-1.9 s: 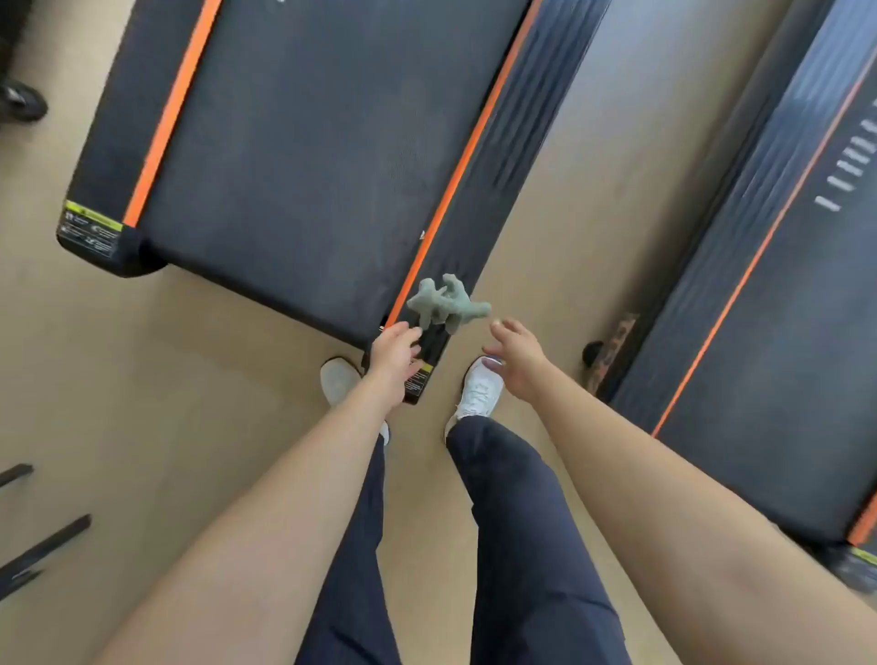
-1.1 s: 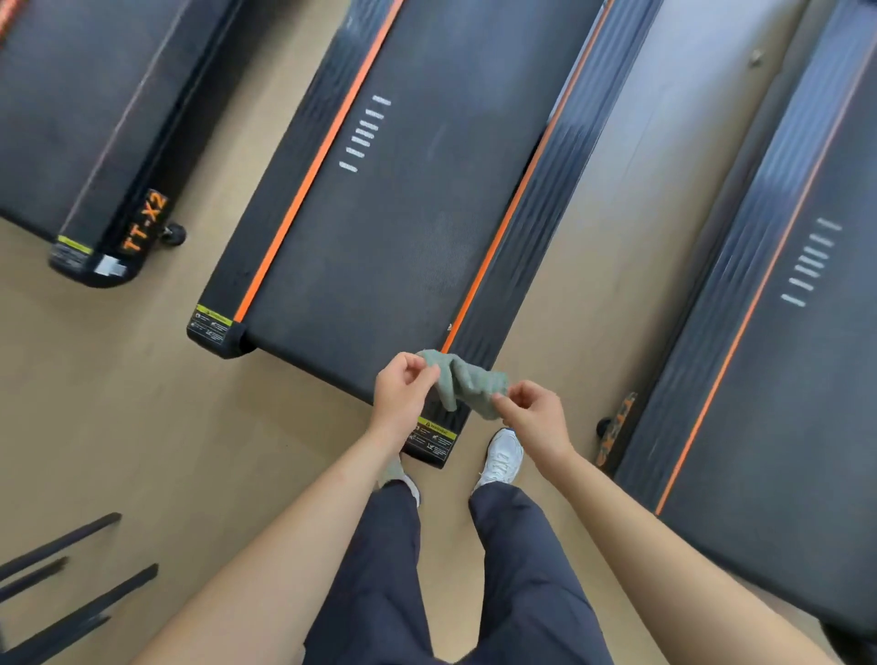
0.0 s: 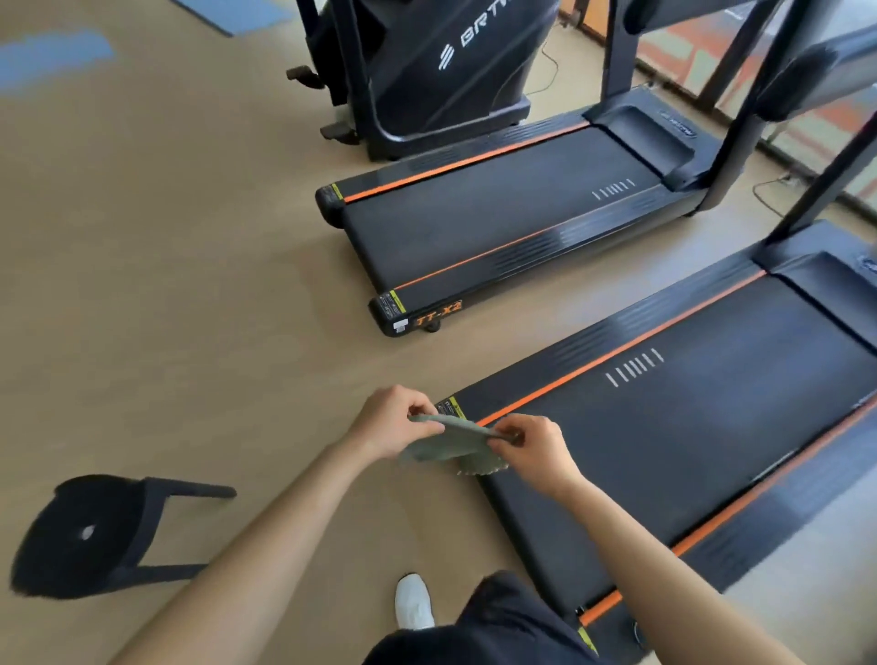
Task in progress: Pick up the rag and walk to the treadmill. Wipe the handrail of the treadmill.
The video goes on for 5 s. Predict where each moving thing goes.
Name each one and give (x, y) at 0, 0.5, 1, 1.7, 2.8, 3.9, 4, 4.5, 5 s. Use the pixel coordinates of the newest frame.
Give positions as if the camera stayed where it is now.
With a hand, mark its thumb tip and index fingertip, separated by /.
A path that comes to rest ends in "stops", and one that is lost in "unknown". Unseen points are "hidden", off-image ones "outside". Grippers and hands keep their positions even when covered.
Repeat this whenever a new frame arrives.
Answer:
green rag: (459, 443) (430, 247) (492, 68) outside outside outside outside outside outside
left hand: (441, 431)/(437, 425) (407, 219)/(409, 224) (482, 37)/(487, 34) outside outside outside outside outside outside
right hand: (494, 446)/(493, 445) (467, 245)/(465, 245) (520, 72)/(518, 70) outside outside outside outside outside outside

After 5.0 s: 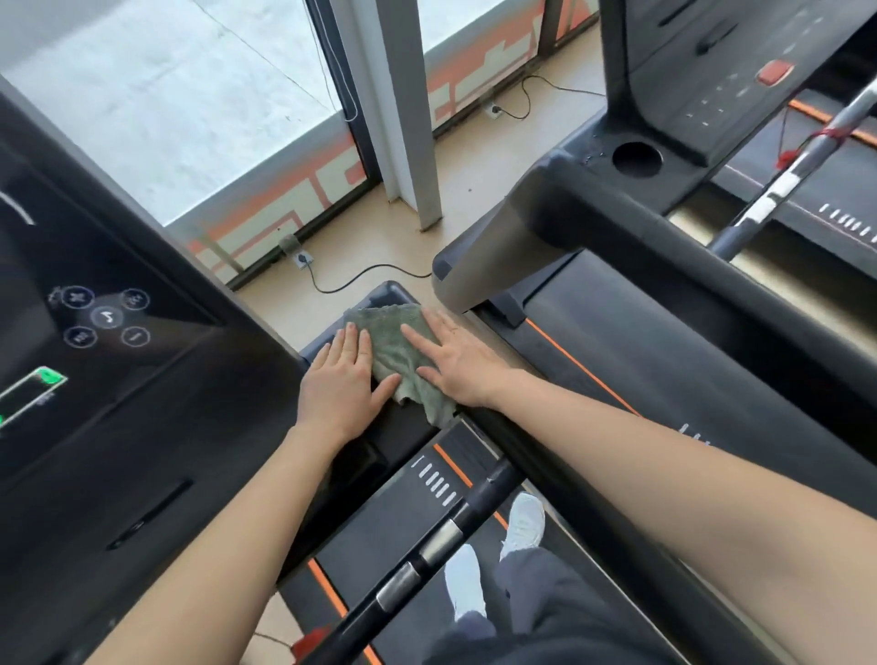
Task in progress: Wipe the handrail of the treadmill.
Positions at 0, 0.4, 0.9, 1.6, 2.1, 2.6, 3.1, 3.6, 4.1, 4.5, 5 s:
green rag: (399, 354) (385, 358) (407, 396) (477, 392) (543, 472) (681, 612) outside outside outside outside (725, 652)
left hand: (398, 371)/(361, 325) (374, 356)/(361, 314) (406, 431)/(385, 382) (473, 427)/(481, 366) (535, 488)/(551, 426) (673, 639)/(681, 562) outside outside outside outside (743, 627)/(701, 588)
right hand: (417, 366)/(405, 320) (397, 359)/(387, 317) (422, 432)/(420, 378) (477, 425)/(503, 368) (543, 501)/(580, 445) (676, 655)/(717, 593) outside outside outside outside (732, 628)/(715, 598)

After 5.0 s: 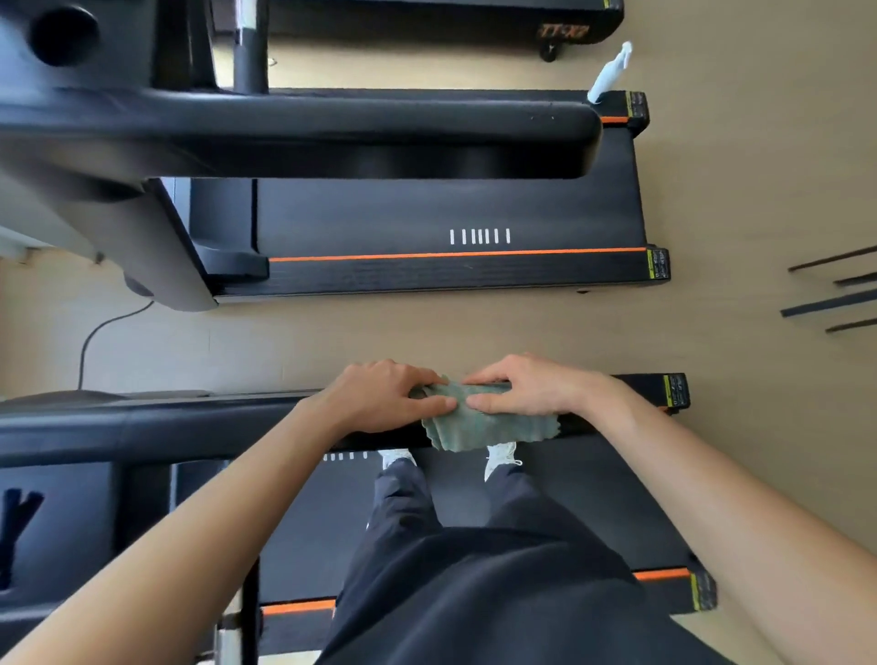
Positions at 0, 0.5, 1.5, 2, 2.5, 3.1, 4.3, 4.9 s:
green rag: (477, 418) (353, 417) (113, 431) (261, 425) (443, 411) (574, 408) (518, 417) (333, 430)
left hand: (458, 401)/(447, 385) (316, 413)/(328, 377) (66, 427)/(92, 395) (231, 427)/(250, 387) (431, 419)/(427, 372) (575, 418)/(551, 370) (509, 434)/(487, 396) (325, 448)/(289, 421)
right hand: (466, 401)/(459, 382) (343, 398)/(337, 385) (100, 419)/(113, 405) (266, 418)/(264, 390) (458, 413)/(436, 376) (604, 412)/(575, 372) (548, 443)/(542, 392) (363, 450)/(340, 393)

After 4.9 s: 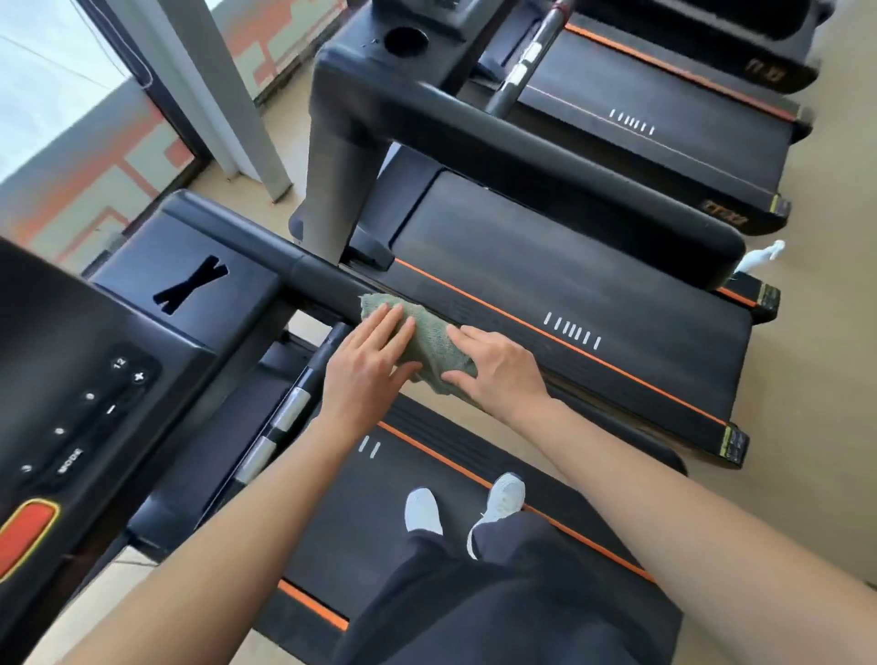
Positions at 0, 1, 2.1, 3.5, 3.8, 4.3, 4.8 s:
green rag: (428, 346) (388, 341) (559, 439) (552, 429) (528, 415) (460, 427) (460, 403)
left hand: (410, 359)/(403, 320) (400, 359)/(365, 344) (586, 460)/(523, 430) (541, 425)/(508, 407) (530, 396)/(485, 392) (453, 434)/(458, 433) (444, 400)/(458, 401)
right hand: (443, 370)/(450, 320) (395, 359)/(353, 325) (587, 461)/(555, 425) (575, 423)/(564, 409) (558, 402)/(530, 387) (537, 413)/(524, 372) (518, 422)/(527, 369)

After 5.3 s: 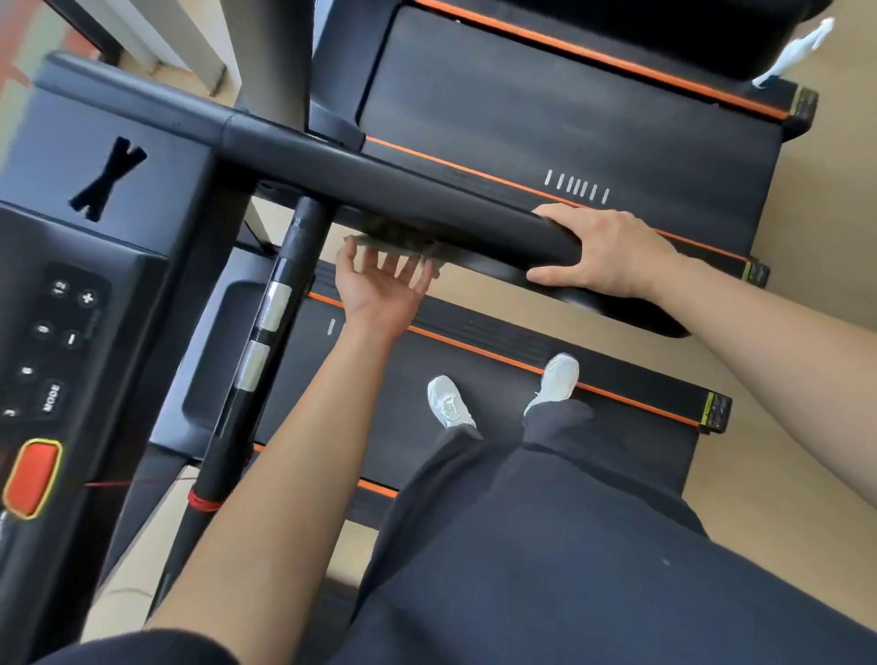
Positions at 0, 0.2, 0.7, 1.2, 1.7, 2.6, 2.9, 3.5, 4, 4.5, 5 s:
green rag: (392, 247) (380, 241) (464, 272) (578, 313) (685, 346) (501, 289) (447, 263) (454, 223) (338, 271) (315, 244) (303, 254)
left hand: (363, 236)/(388, 234) (350, 220)/(378, 222) (427, 244)/(460, 246) (530, 282)/(569, 293) (600, 309)/(650, 312) (472, 273)/(496, 265) (432, 247)/(442, 243) (401, 208)/(451, 227) (266, 278)/(269, 265) (294, 219)/(289, 208) (305, 219)/(303, 223)
right hand: (528, 271)/(534, 215) (528, 270)/(534, 214) (530, 270)/(534, 217) (568, 275)/(553, 222) (577, 270)/(565, 224) (580, 269)/(566, 228) (579, 268)/(569, 226) (502, 224)/(494, 186) (374, 245)/(378, 236) (324, 272)/(338, 275) (319, 231)/(308, 237)

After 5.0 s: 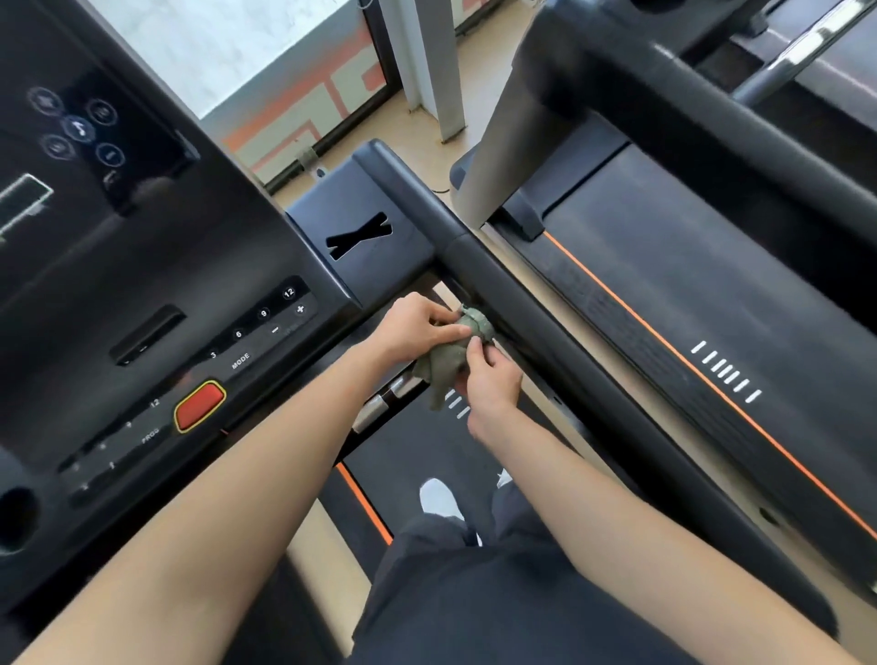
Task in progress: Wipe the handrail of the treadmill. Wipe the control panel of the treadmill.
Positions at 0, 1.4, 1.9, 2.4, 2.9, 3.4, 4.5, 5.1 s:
green rag: (452, 351) (397, 392) (370, 421) (308, 473) (279, 499) (237, 532) (215, 550) (171, 585)
left hand: (470, 330)/(465, 328) (424, 366)/(434, 343) (377, 412)/(388, 383) (306, 474)/(321, 433) (256, 521)/(265, 494) (224, 538)/(230, 510) (197, 572)/(206, 539) (171, 602)/(184, 595)
right hand: (473, 339)/(462, 339) (438, 365)/(443, 359) (396, 395)/(404, 391) (321, 460)/(334, 451) (282, 512)/(291, 506) (256, 533)/(248, 530) (226, 568)/(224, 555) (150, 559)/(140, 556)

